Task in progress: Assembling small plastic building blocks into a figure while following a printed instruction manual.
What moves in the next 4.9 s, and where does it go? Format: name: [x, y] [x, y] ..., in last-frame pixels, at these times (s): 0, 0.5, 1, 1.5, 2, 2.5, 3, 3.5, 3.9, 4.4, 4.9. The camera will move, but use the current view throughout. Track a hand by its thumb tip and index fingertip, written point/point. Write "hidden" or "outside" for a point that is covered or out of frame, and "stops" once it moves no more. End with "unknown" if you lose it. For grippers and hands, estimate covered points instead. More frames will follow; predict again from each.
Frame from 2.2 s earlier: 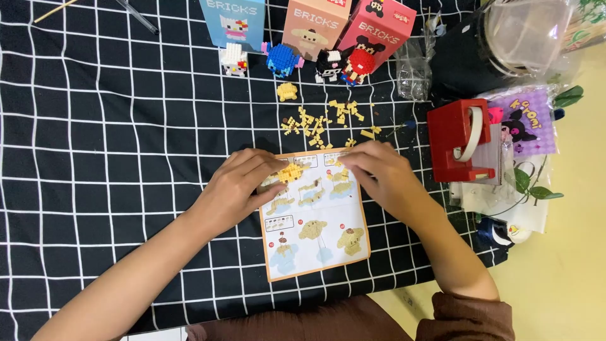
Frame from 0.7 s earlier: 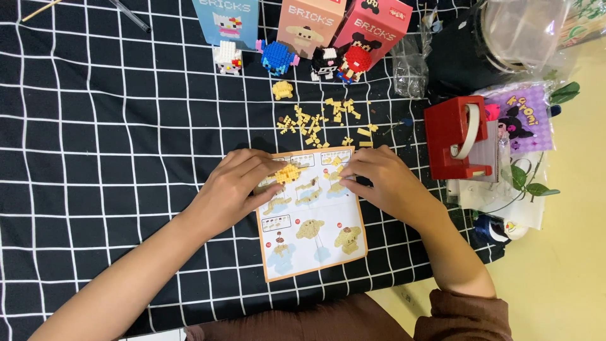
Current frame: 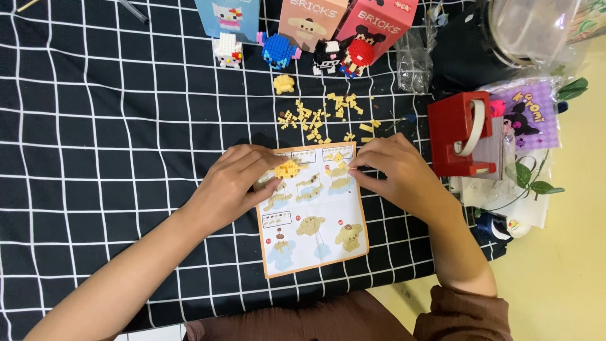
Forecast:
partly built yellow brick figure: [287, 170] [266, 145] [264, 142] [263, 142] [263, 143] [264, 144] [286, 173] stops
left hand: [280, 181]/[284, 164] [260, 161]/[257, 138] [257, 158]/[250, 134] [257, 158]/[251, 134] [257, 157]/[250, 134] [259, 159]/[252, 136] [279, 183]/[284, 165] [281, 185]/[287, 168] stops
right hand: [350, 173]/[351, 167] [347, 172]/[345, 167] [347, 168]/[345, 166] [346, 170]/[343, 167] [345, 173]/[343, 167] [343, 185]/[345, 181] [350, 170]/[348, 167] [349, 168]/[345, 167] [347, 172]/[344, 172] [337, 166]/[335, 164] [336, 167]/[332, 164]

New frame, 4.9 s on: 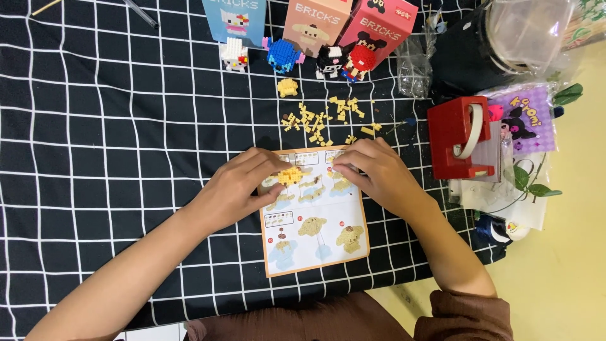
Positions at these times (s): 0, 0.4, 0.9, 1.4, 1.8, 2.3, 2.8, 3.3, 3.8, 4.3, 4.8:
partly built yellow brick figure: [290, 175] [290, 176] [291, 176] [291, 176] [288, 176] [282, 178] [284, 182] [285, 182] [286, 182] [286, 183] [281, 190]
left hand: [286, 186]/[290, 170] [286, 186]/[290, 170] [286, 185]/[292, 171] [287, 186]/[291, 170] [284, 186]/[290, 170] [279, 187]/[288, 167] [277, 191]/[286, 175] [278, 191]/[286, 176] [279, 192]/[286, 176] [281, 193]/[287, 177] [277, 196]/[281, 183]
right hand: [339, 168]/[334, 165] [329, 190]/[327, 187] [341, 176]/[338, 175] [337, 178]/[335, 178] [336, 181]/[335, 180] [327, 187]/[320, 182] [328, 191]/[320, 188] [349, 173]/[344, 170] [357, 173]/[353, 172] [367, 171]/[364, 168] [350, 201]/[346, 192]

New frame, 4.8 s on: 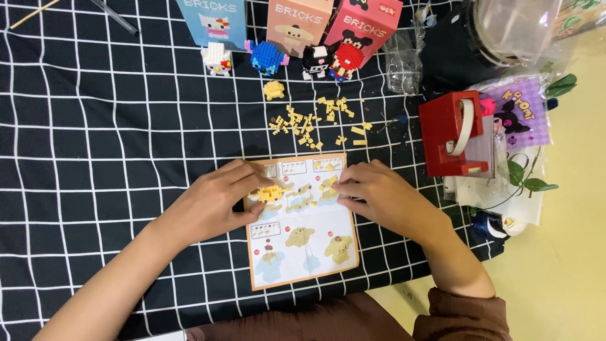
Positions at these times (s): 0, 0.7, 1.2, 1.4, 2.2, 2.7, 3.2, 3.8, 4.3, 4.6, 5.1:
partly built yellow brick figure: [270, 194] [264, 198] [256, 200] [248, 201] [258, 198] [270, 196] [277, 189] stops
orange-bordered instruction sheet: [300, 221] [298, 224] [291, 230] [284, 232] [299, 227] stops
left hand: [266, 201]/[269, 187] [258, 208]/[264, 193] [248, 210]/[257, 195] [239, 211]/[251, 195] [248, 208]/[257, 193] [263, 207]/[271, 191] [272, 201]/[274, 185] stops
right hand: [341, 202]/[338, 193] [340, 198]/[331, 193] [336, 185]/[333, 171] [334, 195]/[330, 182] [365, 178]/[357, 180] [318, 203]/[314, 205] [306, 194]/[309, 193] [305, 198]/[303, 195] [296, 191]/[292, 188] [300, 191]/[291, 190] [303, 189]/[294, 188]

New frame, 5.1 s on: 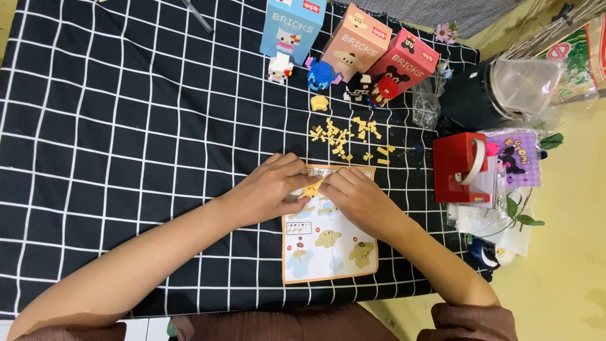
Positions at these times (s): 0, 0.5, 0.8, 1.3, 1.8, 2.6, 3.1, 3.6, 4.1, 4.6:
left hand: [308, 200]/[314, 183] [308, 199]/[316, 181] [307, 199]/[317, 181] [306, 198]/[318, 174] [306, 197]/[316, 177] [305, 196]/[310, 177] [302, 196]/[314, 169] [301, 196]/[316, 166] [300, 197]/[312, 176] [309, 196]/[316, 177]
right hand: [331, 194]/[322, 192] [339, 193]/[324, 187] [377, 168]/[373, 166] [346, 192]/[344, 192] [320, 193]/[319, 202] [313, 192]/[314, 196] [309, 192]/[306, 193] [313, 194]/[303, 191] [334, 195]/[332, 168] [363, 170]/[357, 169]

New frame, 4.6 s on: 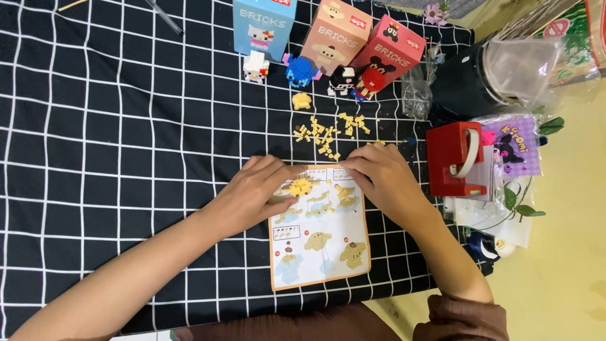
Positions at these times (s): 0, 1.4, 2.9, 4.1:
right hand: [350, 169]/[344, 168] [350, 169]/[348, 170] [308, 192]/[310, 196] [306, 193]/[301, 191]

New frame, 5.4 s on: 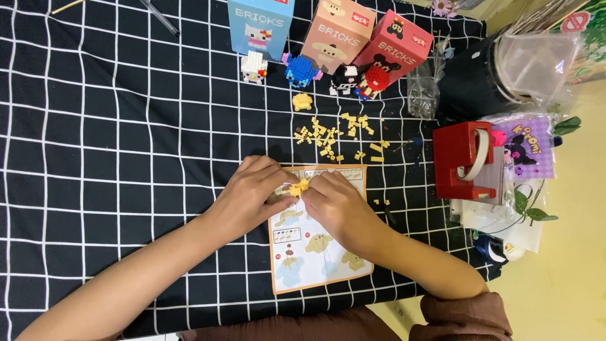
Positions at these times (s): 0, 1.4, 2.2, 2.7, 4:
left hand: [293, 200]/[295, 184] [300, 200]/[302, 188] [302, 202]/[302, 192] [293, 201]/[297, 201] [288, 202]/[307, 200]
right hand: [305, 199]/[304, 200] [355, 202]/[348, 204] [317, 200]/[312, 198] [318, 203]/[312, 201] [395, 148]/[389, 138]

